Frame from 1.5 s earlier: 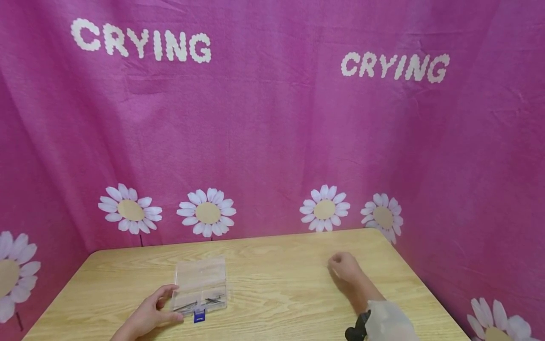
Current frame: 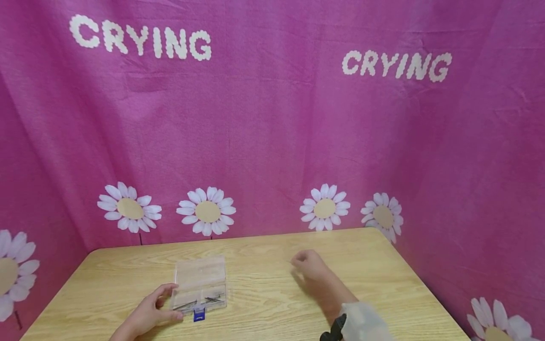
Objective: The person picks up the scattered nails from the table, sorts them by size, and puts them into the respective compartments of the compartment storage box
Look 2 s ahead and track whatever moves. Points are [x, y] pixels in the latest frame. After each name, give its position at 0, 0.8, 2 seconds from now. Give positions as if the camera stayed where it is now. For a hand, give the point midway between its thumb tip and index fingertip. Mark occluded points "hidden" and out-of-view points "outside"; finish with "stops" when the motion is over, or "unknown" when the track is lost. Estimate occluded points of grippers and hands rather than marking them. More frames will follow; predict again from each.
small metal nail: [291, 262] [267, 266] [222, 283]
right hand: [297, 261] [272, 263] [229, 278]

